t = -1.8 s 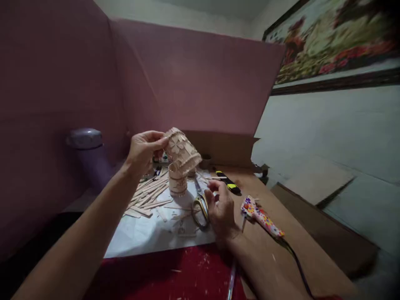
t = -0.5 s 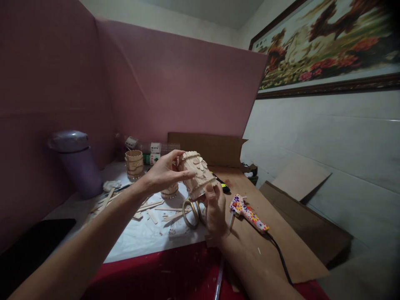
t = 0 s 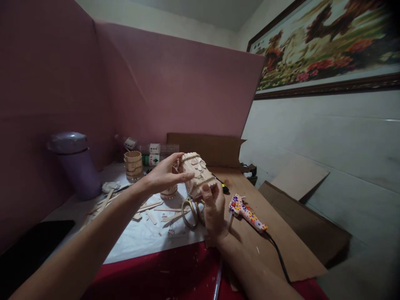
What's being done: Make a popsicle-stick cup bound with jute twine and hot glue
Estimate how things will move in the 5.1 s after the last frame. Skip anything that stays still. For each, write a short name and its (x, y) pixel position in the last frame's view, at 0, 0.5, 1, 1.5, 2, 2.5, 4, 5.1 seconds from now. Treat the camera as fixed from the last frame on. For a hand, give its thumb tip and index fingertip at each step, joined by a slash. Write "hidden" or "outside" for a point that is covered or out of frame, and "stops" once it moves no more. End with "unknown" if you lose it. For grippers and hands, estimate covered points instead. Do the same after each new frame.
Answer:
left hand: (196, 174)/(189, 156) (196, 178)/(191, 158) (193, 179)/(190, 157) (194, 184)/(190, 152) (197, 180)/(189, 150) (196, 172)/(191, 150) (194, 169)/(196, 154) (188, 158)/(188, 157)
right hand: (204, 184)/(204, 181) (195, 190)/(206, 175) (195, 191)/(207, 175) (197, 191)/(208, 175) (199, 192)/(208, 175) (190, 196)/(216, 172) (190, 197)/(214, 174) (190, 195)/(218, 172)

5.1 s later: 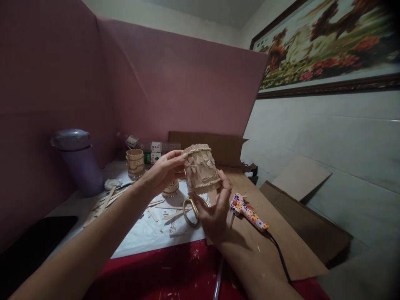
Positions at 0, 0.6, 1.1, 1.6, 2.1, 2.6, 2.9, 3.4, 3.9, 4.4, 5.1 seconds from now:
left hand: (190, 156)/(190, 155) (194, 164)/(187, 154) (194, 163)/(189, 155) (194, 166)/(189, 154) (194, 163)/(184, 156) (194, 164)/(185, 155) (195, 165)/(186, 157) (198, 163)/(192, 153) (197, 166)/(189, 152) (194, 163)/(192, 154) (193, 163)/(192, 154)
right hand: (192, 193)/(220, 170) (194, 191)/(215, 171) (199, 187)/(211, 171) (205, 183)/(208, 172) (212, 176)/(200, 163) (214, 175)/(202, 164) (216, 174)/(201, 165) (210, 175)/(199, 164) (209, 177)/(199, 166) (216, 173)/(201, 165) (217, 174)/(192, 174)

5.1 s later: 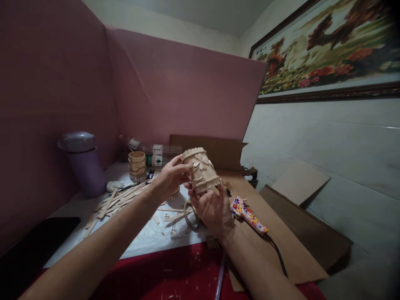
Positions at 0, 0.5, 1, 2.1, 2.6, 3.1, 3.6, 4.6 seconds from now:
left hand: (195, 166)/(194, 158) (191, 168)/(193, 157) (196, 172)/(193, 151) (196, 166)/(193, 153) (194, 163)/(191, 154) (192, 162)/(193, 155) (190, 155)/(188, 158) (193, 164)/(190, 156)
right hand: (218, 177)/(194, 177) (214, 178)/(199, 171) (213, 181)/(202, 169) (216, 177)/(197, 172) (216, 177)/(195, 177) (216, 177)/(191, 178) (206, 181)/(200, 170) (212, 178)/(200, 169)

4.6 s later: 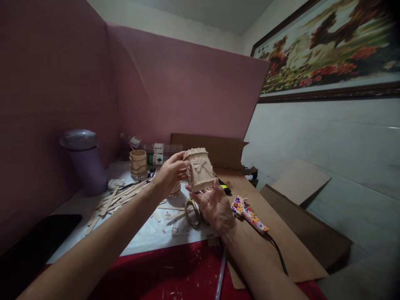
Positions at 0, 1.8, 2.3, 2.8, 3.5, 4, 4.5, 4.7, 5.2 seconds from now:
popsicle-stick cup with flower decorations: (199, 170) (195, 173) (129, 115) (118, 156) (117, 164) (119, 163) (119, 166) (119, 165) (115, 166)
left hand: (194, 163)/(191, 154) (203, 164)/(189, 150) (146, 111)/(127, 96) (138, 150)/(128, 144) (133, 160)/(133, 151) (124, 162)/(126, 156) (132, 165)/(131, 158) (128, 156)/(128, 157) (159, 173)/(161, 170)
right hand: (213, 177)/(201, 168) (208, 186)/(201, 169) (209, 190)/(191, 180) (207, 194)/(182, 193) (201, 196)/(181, 197) (197, 197)/(179, 199) (194, 198)/(179, 200) (212, 179)/(201, 187) (205, 184)/(203, 189)

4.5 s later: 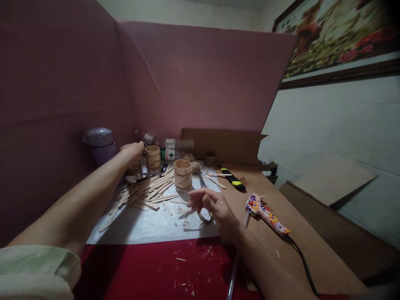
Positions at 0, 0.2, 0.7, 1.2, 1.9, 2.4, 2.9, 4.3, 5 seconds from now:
gold-handled scissors: (205, 210) (205, 210) (205, 210) (202, 207) (199, 216) (194, 228) stops
left hand: (145, 159)/(144, 153) (141, 151)/(141, 152) (170, 167)/(172, 164) (168, 179)/(172, 173) (170, 181)/(174, 181) (174, 185)/(178, 185) (177, 188)/(181, 189) (199, 196)/(197, 199) (194, 198)/(191, 204)
right hand: (204, 193)/(189, 195) (224, 174)/(212, 182) (217, 179)/(215, 184) (207, 204)/(210, 196) (205, 206)/(209, 199) (223, 183)/(222, 184) (215, 178)/(216, 175) (194, 184)/(194, 180) (199, 192)/(196, 197)

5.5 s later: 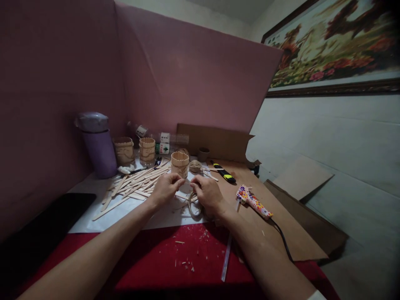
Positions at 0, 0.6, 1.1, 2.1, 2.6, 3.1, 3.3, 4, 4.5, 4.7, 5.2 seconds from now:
popsicle-stick cup with twine bands: (180, 164) (179, 167) (183, 172) (183, 184) stops
left hand: (186, 180)/(183, 186) (185, 167)/(167, 148) (187, 164)/(185, 163) (182, 173)/(191, 174) (183, 174)/(192, 174) (187, 176)/(191, 172) (189, 180)/(189, 170) (193, 186)/(186, 169) stops
right hand: (192, 184)/(188, 187) (196, 177)/(195, 180) (200, 175)/(197, 178) (195, 186)/(196, 193) (195, 185)/(196, 192) (196, 185)/(196, 192) (197, 186)/(197, 192) (197, 186)/(197, 193) (197, 185)/(197, 193) (195, 185)/(194, 188) (193, 186)/(191, 188)

